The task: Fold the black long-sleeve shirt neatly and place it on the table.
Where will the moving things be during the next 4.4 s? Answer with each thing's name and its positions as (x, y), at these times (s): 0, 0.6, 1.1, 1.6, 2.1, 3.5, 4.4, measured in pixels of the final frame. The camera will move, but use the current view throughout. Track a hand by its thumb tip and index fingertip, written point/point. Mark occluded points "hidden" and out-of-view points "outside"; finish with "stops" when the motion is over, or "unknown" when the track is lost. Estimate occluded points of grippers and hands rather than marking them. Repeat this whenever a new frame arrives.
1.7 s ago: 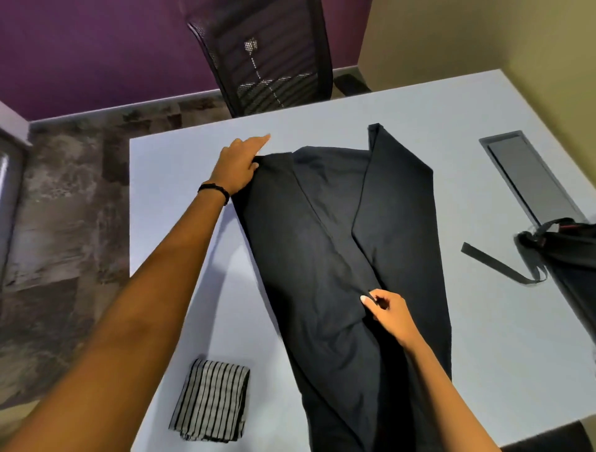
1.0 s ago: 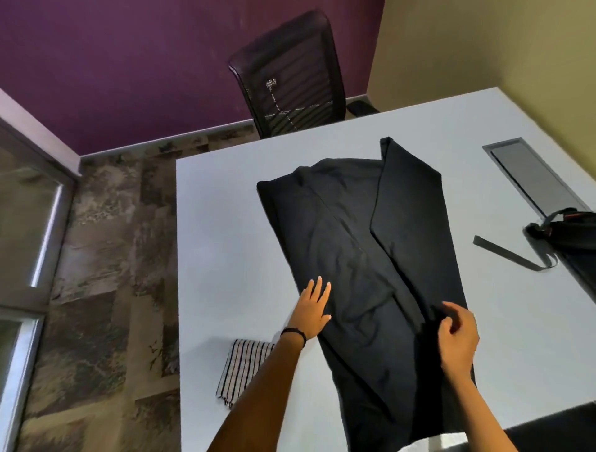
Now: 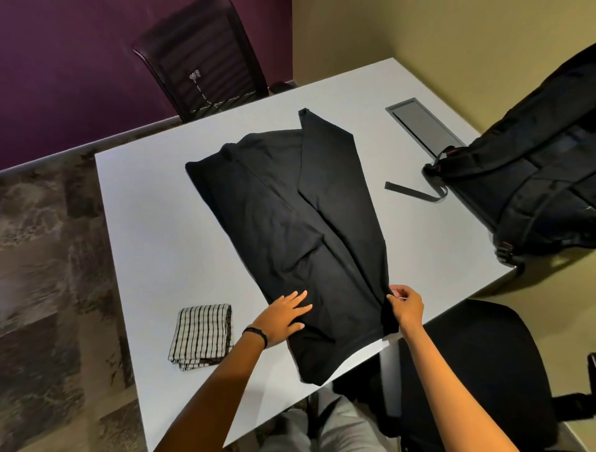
black long-sleeve shirt: (305, 239) (312, 232) (306, 230) (308, 220) (296, 228) (298, 252) (298, 236)
left hand: (303, 320)/(311, 299) (366, 254)/(368, 236) (370, 225)/(372, 216) (379, 206)/(376, 181) (347, 221)/(362, 200) (309, 310)/(330, 307) (296, 246)/(304, 235)
right hand: (389, 297)/(389, 291) (394, 298)/(385, 286) (396, 309)/(379, 294) (383, 275)/(400, 256) (399, 297)/(388, 285) (409, 318)/(397, 313) (354, 223)/(354, 217)

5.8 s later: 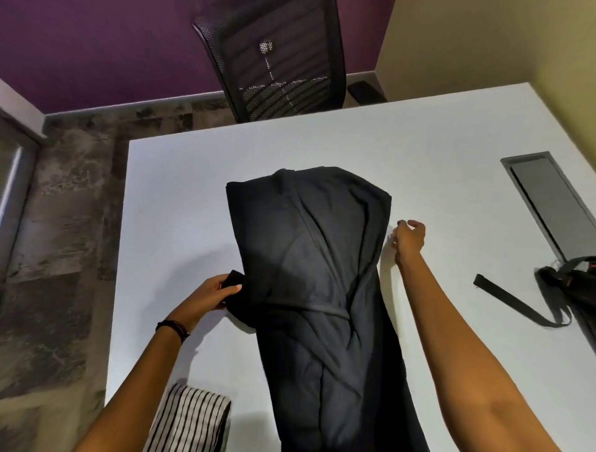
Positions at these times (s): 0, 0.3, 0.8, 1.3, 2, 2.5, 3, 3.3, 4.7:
black long-sleeve shirt: (319, 303) (319, 296) (317, 285) (304, 283) (310, 302) (308, 323) (314, 353) (314, 365) outside
left hand: (242, 283)/(246, 277) (277, 268)/(276, 253) (357, 308)/(377, 282) (331, 327)/(333, 276) (265, 273)/(240, 244) (256, 310)/(239, 267) (228, 311)/(225, 305) (213, 329)/(209, 332) outside
right hand: (397, 226)/(405, 222) (382, 206)/(386, 197) (377, 191)/(387, 166) (317, 187)/(312, 158) (344, 238)/(327, 223) (331, 338)/(333, 313) (363, 357)/(361, 322) (375, 386)/(371, 338) (281, 426)/(269, 406)

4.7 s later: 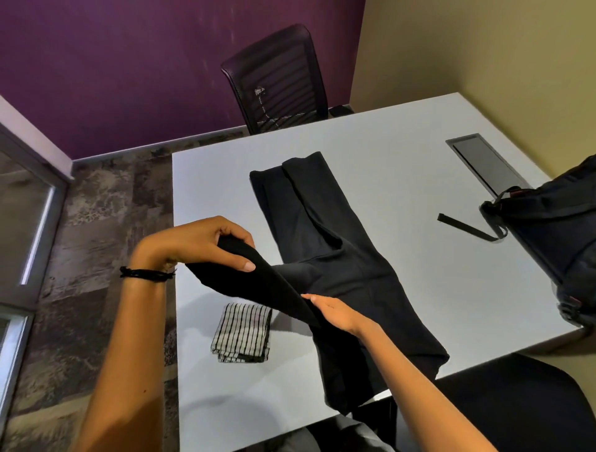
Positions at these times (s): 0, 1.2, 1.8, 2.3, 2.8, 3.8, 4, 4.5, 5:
black long-sleeve shirt: (337, 270) (339, 270) (340, 272) (340, 266) (338, 252) (335, 255) stops
left hand: (259, 263)/(258, 265) (296, 168)/(297, 179) (261, 134)/(263, 140) (281, 141)/(279, 145) (302, 147)/(296, 147) (301, 220)/(293, 209) (304, 223)/(303, 227) (315, 245)/(304, 247) (309, 239)/(305, 243)
right hand: (313, 298)/(302, 296) (332, 340)/(343, 315) (377, 306)/(377, 317) (386, 309)/(383, 320) (391, 299)/(387, 309) (386, 266)/(380, 272) (369, 245)/(363, 246) (339, 225)/(338, 217) (350, 220)/(351, 217)

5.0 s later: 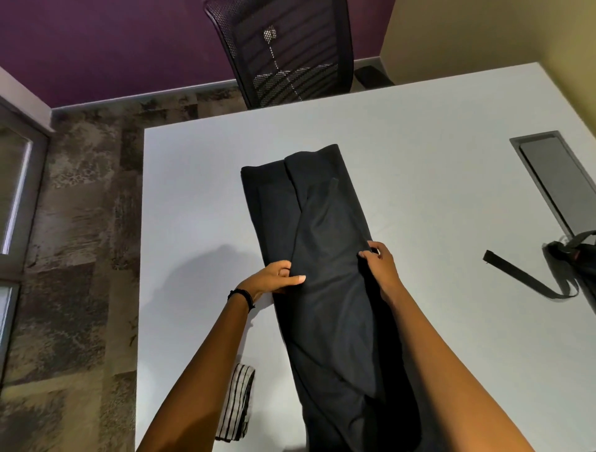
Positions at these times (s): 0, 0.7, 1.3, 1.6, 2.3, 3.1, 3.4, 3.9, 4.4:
black long-sleeve shirt: (333, 298) (321, 280) (331, 295) (334, 309) (340, 327) (334, 326) (337, 327) (336, 337) (342, 334)
left hand: (304, 277)/(299, 275) (294, 201)/(295, 181) (298, 273)/(289, 247) (300, 306)/(299, 294) (308, 350)/(305, 326) outside/(348, 413) outside/(368, 427) outside/(362, 436) (329, 373)/(339, 337)
right hand: (360, 252)/(361, 244) (340, 199)/(333, 174) (374, 269)/(360, 248) (389, 315)/(376, 301) (400, 374)/(407, 345) (417, 433)/(427, 401) (419, 445)/(418, 404) (377, 422)/(383, 383) (370, 359)/(361, 335)

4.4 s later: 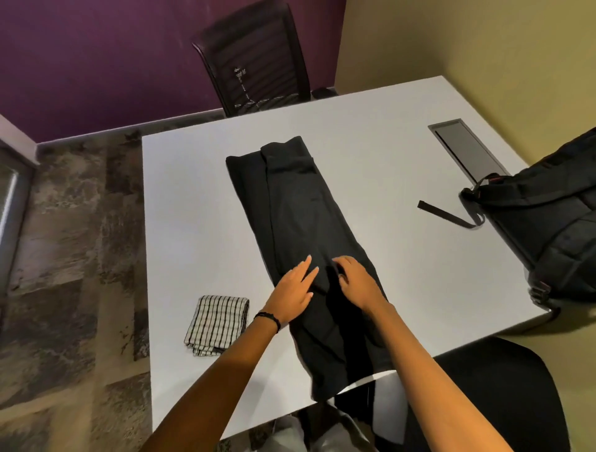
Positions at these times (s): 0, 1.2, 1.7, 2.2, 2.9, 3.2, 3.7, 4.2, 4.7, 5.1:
black long-sleeve shirt: (319, 259) (308, 241) (299, 232) (299, 230) (300, 228) (300, 219) (300, 212) (308, 233) (321, 272) (321, 271)
left hand: (311, 289)/(316, 262) (291, 249)/(300, 246) (266, 210)/(266, 195) (250, 180)/(232, 177) (251, 163)/(247, 166) (247, 147)/(250, 150) (245, 134)/(246, 137) (252, 173)/(251, 171) (260, 262)/(266, 254) (268, 243)/(268, 248)
right hand: (341, 273)/(334, 260) (319, 234)/(317, 229) (305, 219)/(299, 211) (307, 171)/(318, 160) (293, 156)/(296, 156) (299, 142)/(300, 141) (306, 132)/(305, 127) (327, 170)/(325, 161) (357, 240)/(354, 235) (335, 225)/(341, 234)

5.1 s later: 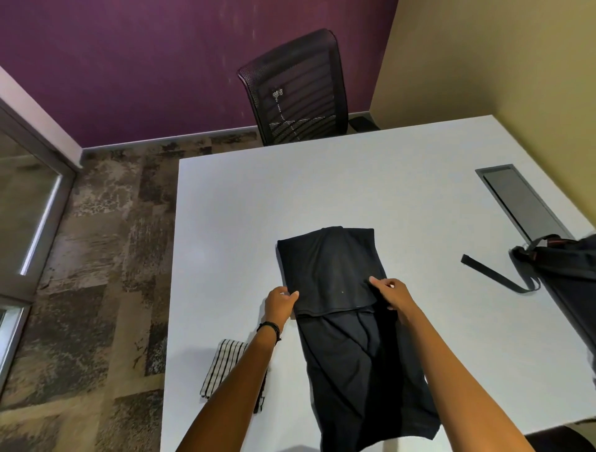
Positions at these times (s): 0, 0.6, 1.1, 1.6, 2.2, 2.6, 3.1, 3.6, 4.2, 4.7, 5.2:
black long-sleeve shirt: (352, 328) (355, 335) (353, 330) (349, 323) (350, 322) (349, 321) (349, 320) (348, 316) stops
left hand: (297, 291)/(296, 294) (300, 321)/(293, 328) (292, 273)/(279, 289) (283, 250)/(283, 246) (277, 246)/(277, 252) (317, 255)/(314, 240) (346, 295)/(332, 254) (346, 290)/(333, 250) (337, 289)/(332, 257) (297, 248)/(291, 238) (300, 238)/(296, 234)
right hand: (370, 278)/(375, 287) (400, 290)/(395, 289) (387, 264)/(388, 265) (364, 240)/(361, 237) (380, 236)/(374, 239) (351, 242)/(351, 229) (334, 270)/(337, 248) (333, 267)/(337, 245) (338, 258)/(337, 243) (343, 237)/(342, 222) (358, 231)/(351, 227)

